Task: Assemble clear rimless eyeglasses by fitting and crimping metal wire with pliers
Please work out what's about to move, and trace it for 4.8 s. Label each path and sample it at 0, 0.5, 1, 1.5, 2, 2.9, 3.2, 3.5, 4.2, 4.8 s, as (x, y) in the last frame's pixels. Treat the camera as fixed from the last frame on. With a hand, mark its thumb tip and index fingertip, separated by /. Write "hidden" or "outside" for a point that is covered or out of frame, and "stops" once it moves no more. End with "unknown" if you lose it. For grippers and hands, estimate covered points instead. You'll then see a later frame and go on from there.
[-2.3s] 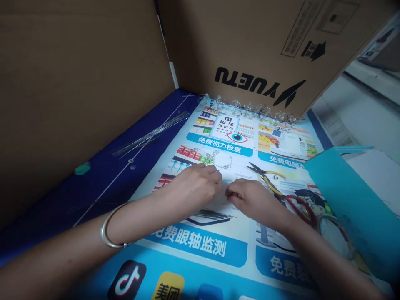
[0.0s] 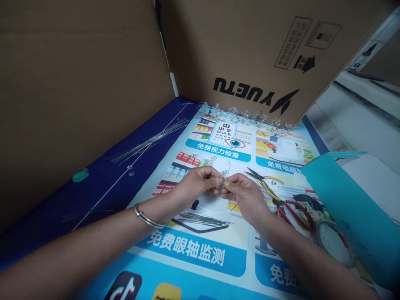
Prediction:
clear wire eyeglass assembly: (223, 185) (222, 185) (212, 179) (212, 181) (215, 201) (220, 190) (220, 188) (218, 190) (219, 188) (218, 184)
left hand: (223, 181)/(222, 182) (223, 181)/(222, 181) (206, 178)/(210, 178) (203, 181)/(207, 180) (208, 203)/(207, 210) (210, 192)/(207, 197) (213, 190)/(211, 193) (212, 189)/(211, 192) (210, 185)/(210, 187) (206, 181)/(207, 185)
right hand: (228, 182)/(229, 184) (228, 181)/(228, 184) (218, 219)/(220, 217) (224, 224)/(221, 227) (220, 216)/(223, 222) (221, 201)/(222, 205) (223, 193)/(223, 199) (223, 198)/(220, 202) (224, 200)/(219, 197) (221, 194)/(220, 194)

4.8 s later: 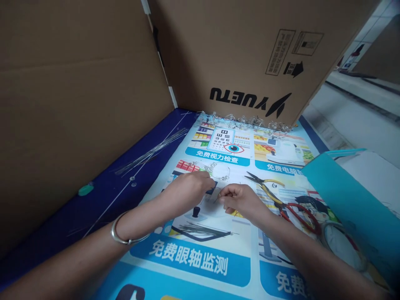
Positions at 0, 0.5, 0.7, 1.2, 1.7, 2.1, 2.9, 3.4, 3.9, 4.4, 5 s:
clear wire eyeglass assembly: (217, 190) (218, 188) (219, 188) (221, 187) (222, 186) (222, 186) (209, 179) (207, 180) (208, 184) stops
bundle of short metal wires: (204, 231) (204, 231) (204, 231) (204, 231) (204, 231) (204, 231) (200, 230) (202, 239) stops
left hand: (205, 187)/(207, 192) (213, 186)/(215, 188) (218, 186)/(216, 187) (221, 183)/(219, 185) (221, 182)/(220, 186) (221, 183)/(220, 185) (198, 180)/(200, 186) (194, 184)/(196, 189) (199, 189)/(197, 188) (195, 186)/(196, 189) (201, 187)/(197, 189)
right hand: (221, 199)/(220, 199) (221, 193)/(223, 193) (223, 190)/(225, 191) (228, 186)/(228, 188) (229, 185)/(228, 188) (228, 185)/(228, 188) (216, 238)/(220, 235) (220, 242)/(224, 239) (219, 233)/(224, 235) stops

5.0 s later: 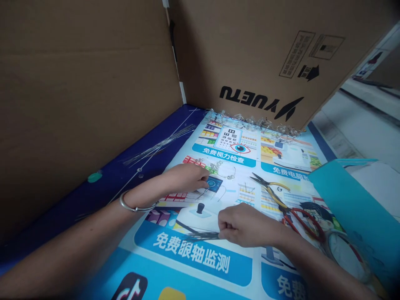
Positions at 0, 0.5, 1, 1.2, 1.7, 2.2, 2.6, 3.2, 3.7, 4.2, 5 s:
clear wire eyeglass assembly: (214, 182) (214, 181) (220, 193) (221, 193) (226, 195) (228, 193) (225, 190) (225, 187) (227, 186) (227, 186) (227, 183)
left hand: (207, 185)/(202, 186) (205, 182)/(203, 187) (208, 199)/(205, 207) (203, 194)/(203, 202) (213, 198)/(214, 205) (215, 195)/(216, 198) (216, 185)/(217, 190) (221, 181)/(222, 184) (227, 183)/(225, 184) (226, 183)/(225, 184) (224, 182)/(222, 183)
right hand: (223, 234)/(228, 235) (223, 236)/(228, 236) (229, 215)/(232, 217) (229, 212)/(232, 215) (233, 204)/(230, 212) (237, 198)/(230, 203) (236, 195)/(231, 196) (231, 189)/(232, 189) (232, 189)/(234, 190) (233, 188)/(236, 190) (231, 190)/(232, 188)

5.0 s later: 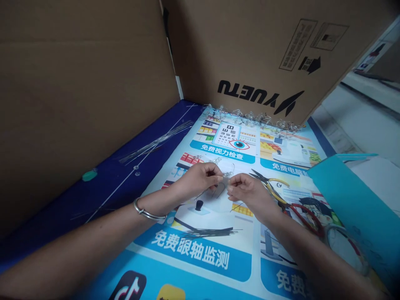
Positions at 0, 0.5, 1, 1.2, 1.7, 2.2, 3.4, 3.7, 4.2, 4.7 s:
clear wire eyeglass assembly: (226, 179) (221, 182) (220, 187) (219, 190) (218, 199) (221, 202) (225, 186) stops
left hand: (223, 179)/(221, 180) (216, 182)/(217, 187) (215, 191)/(213, 194) (215, 198)/(212, 204) (210, 215)/(205, 221) (210, 208)/(211, 218) (217, 188)/(216, 190) (215, 188)/(217, 188) (213, 183)/(215, 184) (218, 179)/(223, 183)
right hand: (230, 187)/(231, 184) (219, 239)/(222, 238) (225, 232)/(230, 234) (225, 234)/(230, 236) (224, 235)/(229, 236) (225, 219)/(225, 219) (234, 193)/(227, 194) (234, 193)/(227, 193) (229, 190)/(227, 190) (229, 185)/(231, 185)

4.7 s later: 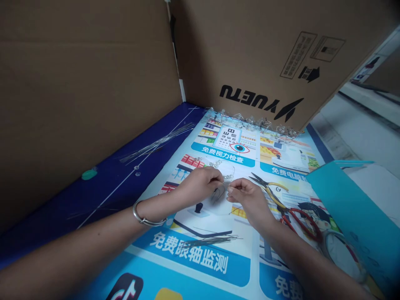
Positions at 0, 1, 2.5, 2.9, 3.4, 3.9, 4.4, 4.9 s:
yellow-handled pliers: (269, 187) (269, 187) (269, 187) (269, 186) (265, 183) (248, 180) (243, 183) (242, 182)
clear wire eyeglass assembly: (225, 187) (226, 187) (220, 183) (223, 169) (217, 161) (223, 169) (217, 172) (218, 174)
left hand: (218, 181)/(223, 185) (224, 182)/(225, 184) (218, 176)/(216, 181) (216, 167)/(214, 171) (210, 156)/(210, 160) (216, 164)/(216, 168) (214, 164)/(213, 167) (215, 166)/(215, 170)
right hand: (230, 188)/(231, 188) (233, 186)/(234, 188) (225, 195)/(224, 191) (263, 200)/(264, 182) (265, 190)/(264, 181) (246, 184)/(248, 173) (245, 188)/(243, 176) (246, 186)/(243, 177)

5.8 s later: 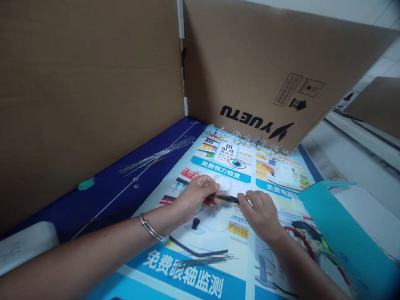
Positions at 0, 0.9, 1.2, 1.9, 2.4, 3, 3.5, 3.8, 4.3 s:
right hand: (244, 203)/(238, 197) (245, 202)/(239, 197) (245, 203)/(239, 196) (244, 203)/(238, 198) (242, 204)/(237, 198) (238, 208)/(235, 200) (237, 209)/(233, 202) (236, 211)/(232, 202) (240, 205)/(238, 196)

